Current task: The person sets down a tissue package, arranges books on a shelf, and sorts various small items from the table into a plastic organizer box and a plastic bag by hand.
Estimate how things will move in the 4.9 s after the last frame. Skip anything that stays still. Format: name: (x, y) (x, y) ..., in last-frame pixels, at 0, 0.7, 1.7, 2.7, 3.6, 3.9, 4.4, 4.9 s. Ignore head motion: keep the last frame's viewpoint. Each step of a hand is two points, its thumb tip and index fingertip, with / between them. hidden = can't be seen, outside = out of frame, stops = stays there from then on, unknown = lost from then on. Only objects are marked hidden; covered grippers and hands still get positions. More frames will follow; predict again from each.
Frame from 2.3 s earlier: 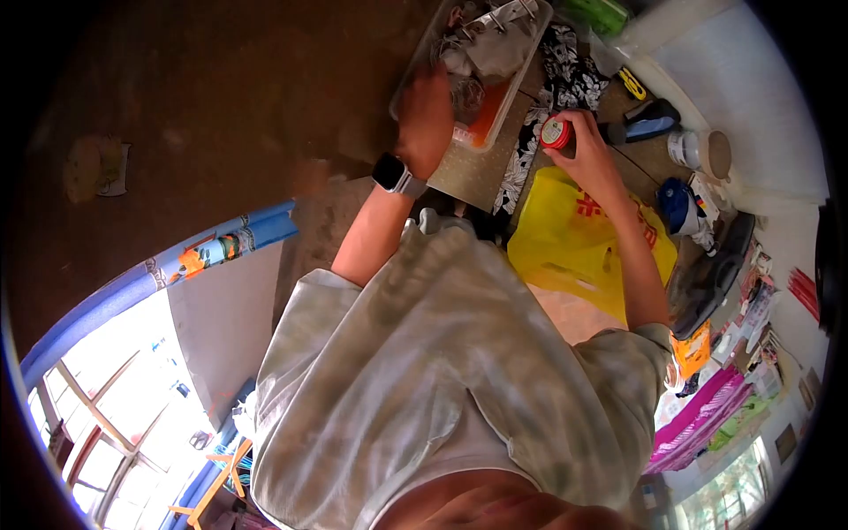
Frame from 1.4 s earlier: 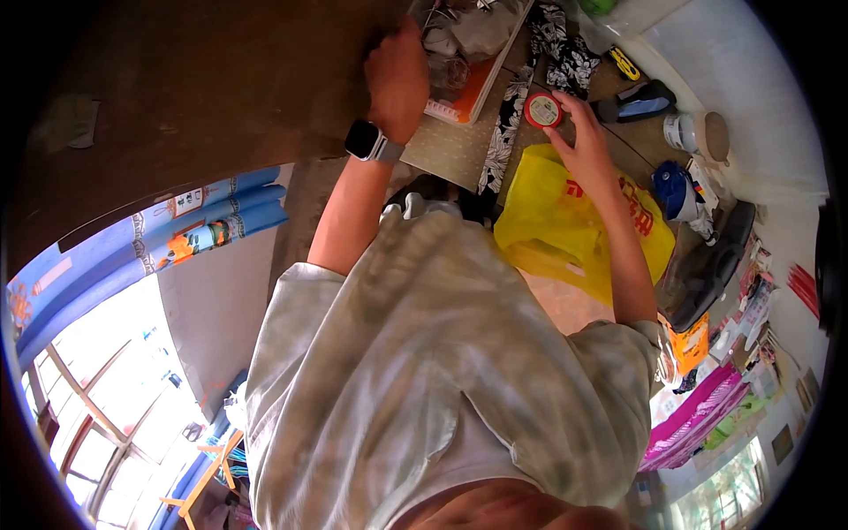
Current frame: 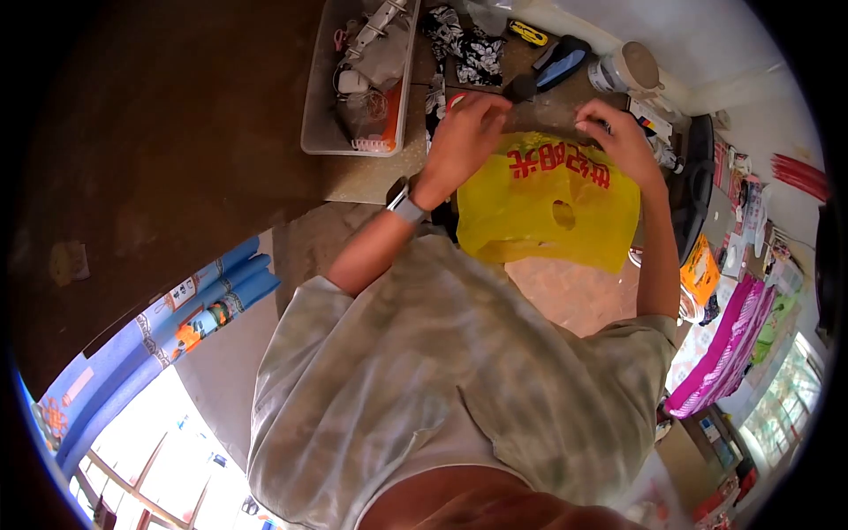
white binder ring strip: (378, 23) (378, 23) (378, 23) (425, 70) (530, 128) (529, 126) (523, 120) (523, 120)
small clear plastic bag: (384, 56) (384, 56) (384, 56) hidden (378, 66) (369, 50) (516, 122) (499, 136)
left hand: (502, 117)/(505, 101) (362, 159)/(361, 146) (354, 164)/(352, 155) (368, 74)/(371, 63) (403, 89)/(372, 67) (392, 74)/(349, 49) (483, 123)/(504, 128) (386, 157)/(383, 140)
right hand: (581, 126)/(584, 120) (541, 107)/(538, 97) (380, 164)/(383, 153) (442, 71)/(427, 46) (558, 125)/(552, 140) (549, 124)/(554, 124) (542, 130)/(538, 109) (422, 107)/(413, 89)

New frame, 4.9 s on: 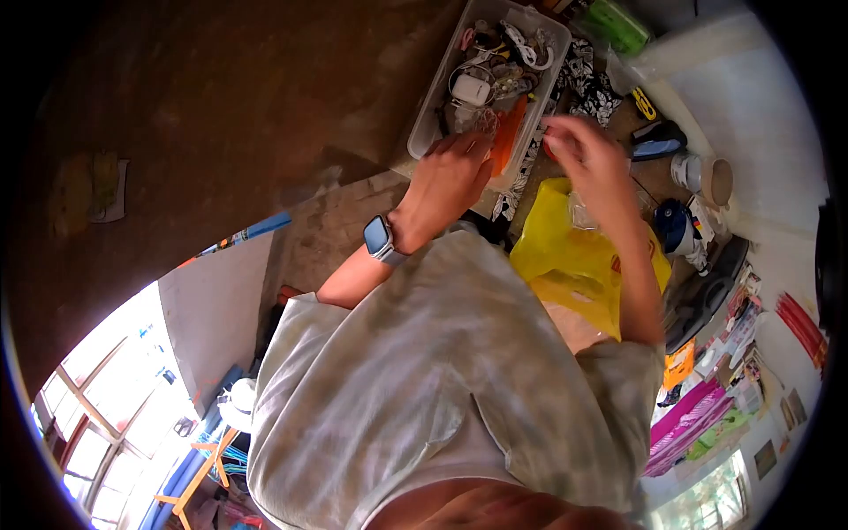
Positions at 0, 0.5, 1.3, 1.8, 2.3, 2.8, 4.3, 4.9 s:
white earbud case: (470, 90) (468, 83) (555, 167) stops
large orange clip: (507, 136) (507, 136) (507, 136) (495, 155) (494, 142) (523, 72) (550, 134) (560, 144)
flat white printed box: hidden hidden hidden hidden hidden hidden (492, 109) (421, 115)
left hand: (488, 164)/(492, 146) (477, 168)/(479, 153) (492, 128)/(495, 117) (465, 142)/(468, 134) (453, 139)/(461, 128) (476, 137)/(478, 131) (488, 118)/(477, 97) (424, 141)/(387, 93)
right hand: (553, 140)/(550, 118) (465, 97)/(483, 68) (556, 176)/(557, 153) (515, 134)/(506, 130) (520, 131)/(507, 123) (559, 87)/(549, 61) (567, 147)/(569, 132) (515, 101)/(490, 77)

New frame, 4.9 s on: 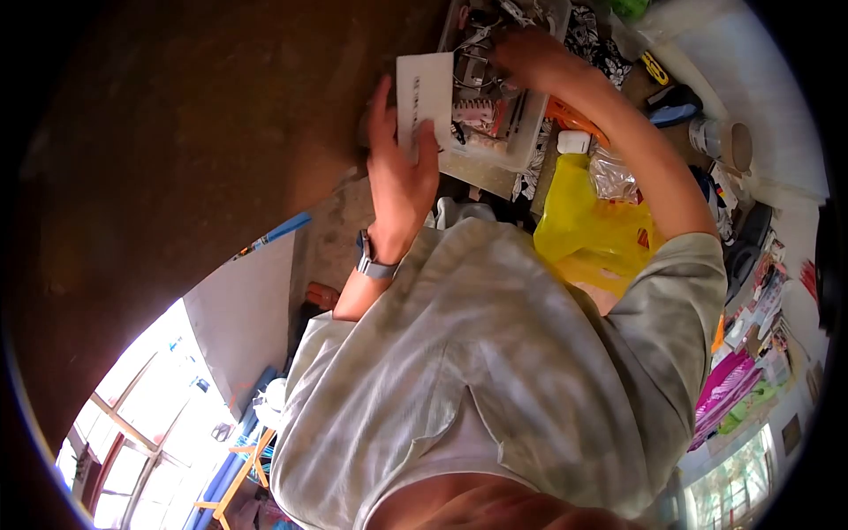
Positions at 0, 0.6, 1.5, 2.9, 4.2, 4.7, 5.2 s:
flat white printed box: (424, 101) (417, 132) (419, 131) (431, 103) (491, 148) (491, 152) (500, 154)
bunch of pink hair clips and packets: (478, 114) (478, 114) (482, 139) hidden (538, 40) (541, 39) (546, 25)
left hand: (431, 127)/(385, 82) (421, 149)/(381, 114) (422, 151)/(389, 117) (425, 119)/(402, 93) (514, 149)/(493, 142) (494, 147)/(491, 141) (500, 139)/(500, 129)
right hand: (522, 76)/(493, 54) (483, 100)/(491, 88) (459, 125)/(458, 95) (480, 104)/(471, 101) outside (533, 1)/(542, 3) outside

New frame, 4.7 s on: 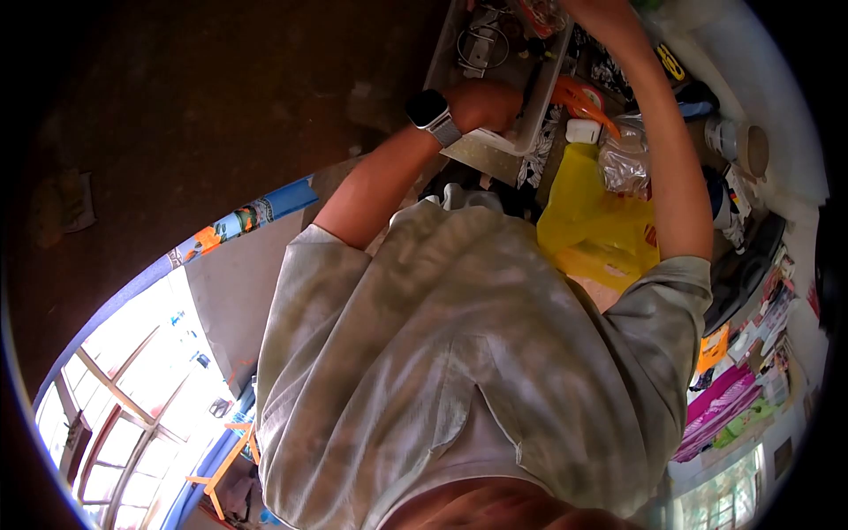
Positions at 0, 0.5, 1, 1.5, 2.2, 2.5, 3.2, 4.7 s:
bunch of pink hair clips and packets: (542, 16) (546, 1) (579, 6) (591, 15) (583, 14) (577, 13) (614, 20) (462, 117)
bunch of black pen refills: (530, 87) (530, 87) (530, 87) (530, 87) (535, 72) (537, 66) (531, 85) (450, 38)
left hand: (500, 132)/(497, 126) (507, 124)/(507, 114) (512, 105)/(509, 98) (492, 94)/(501, 90) (546, 85)/(530, 82) (550, 83)/(537, 77) (545, 84)/(529, 94) (467, 47)/(468, 57)
right hand: outside outside outside outside outside outside outside (446, 97)/(461, 89)

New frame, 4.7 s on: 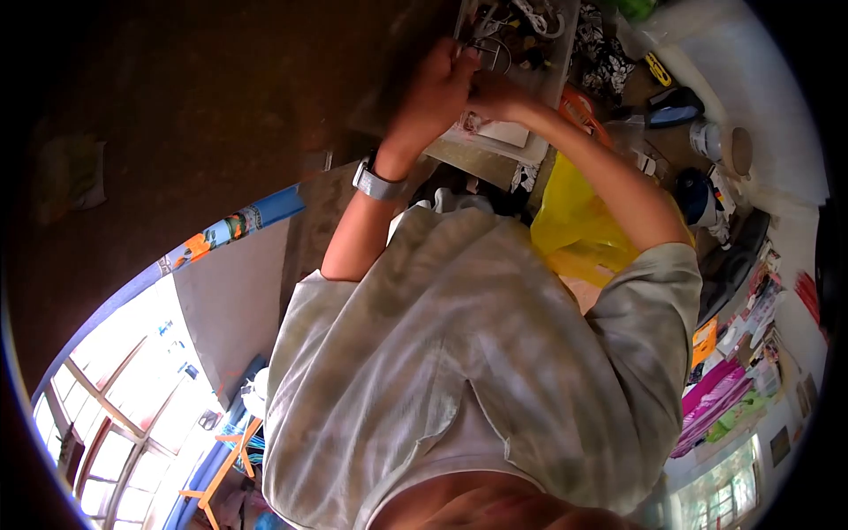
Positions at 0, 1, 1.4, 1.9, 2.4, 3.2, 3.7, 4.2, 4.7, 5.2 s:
bunch of black pen refills: (458, 45) (461, 24) (441, 27) (453, 26) (453, 28) (458, 30) (454, 27) (498, 61) (596, 51) (575, 58)
black hair clip: hidden (487, 78) (472, 78) (480, 80) (488, 83) (495, 107) (498, 122) stops
left hand: (470, 54)/(470, 64) (471, 39)/(461, 42) (446, 46)/(442, 61) (452, 48)/(443, 60) (457, 47)/(449, 58) (464, 50)/(453, 58) (450, 51)/(467, 58) (478, 54)/(500, 55) (543, 111)/(542, 102) (540, 93)/(541, 83)
right hand: (444, 103)/(457, 95) (482, 86)/(495, 80) (477, 93)/(474, 78) (473, 84)/(477, 92) (482, 100)/(500, 104) (502, 96)/(501, 83) (496, 82)/(496, 74) (502, 24)/(475, 36) (617, 16)/(590, 21) (587, 36)/(565, 29)

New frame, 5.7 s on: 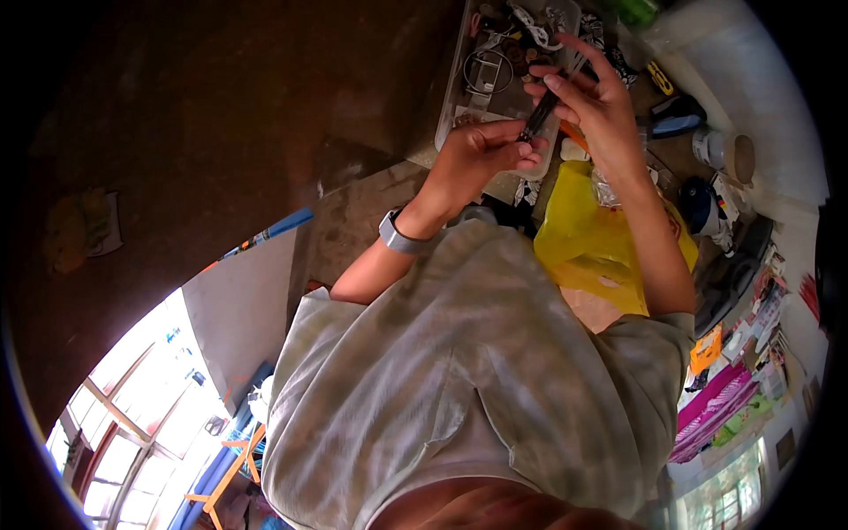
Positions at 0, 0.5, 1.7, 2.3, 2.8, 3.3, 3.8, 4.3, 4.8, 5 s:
bunch of black pen refills: (549, 102) (520, 114) (520, 151) (507, 139) (458, 84) (525, 103) (578, 149) (603, 202) (723, 165) (678, 160)
thin dark pen: hidden hidden hidden hidden (546, 36) (546, 108) hidden hidden hidden hidden
left hand: (524, 141)/(533, 129) (513, 152)/(529, 158) (496, 182)/(511, 187) (487, 179)/(502, 180) (461, 121)/(481, 126) (519, 129)/(537, 141) (549, 163)/(567, 178) (563, 184)/(583, 187) (596, 206)/(611, 210) (571, 174)/(581, 168)
right hand: (555, 75)/(556, 45) (517, 89)/(511, 58) (493, 83)/(478, 78) (482, 94)/(475, 92) (533, 37)/(524, 23) (537, 84)/(532, 75) (571, 123)/(553, 123) (588, 189)/(585, 182) (710, 189)/(711, 182) (680, 175)/(684, 166)

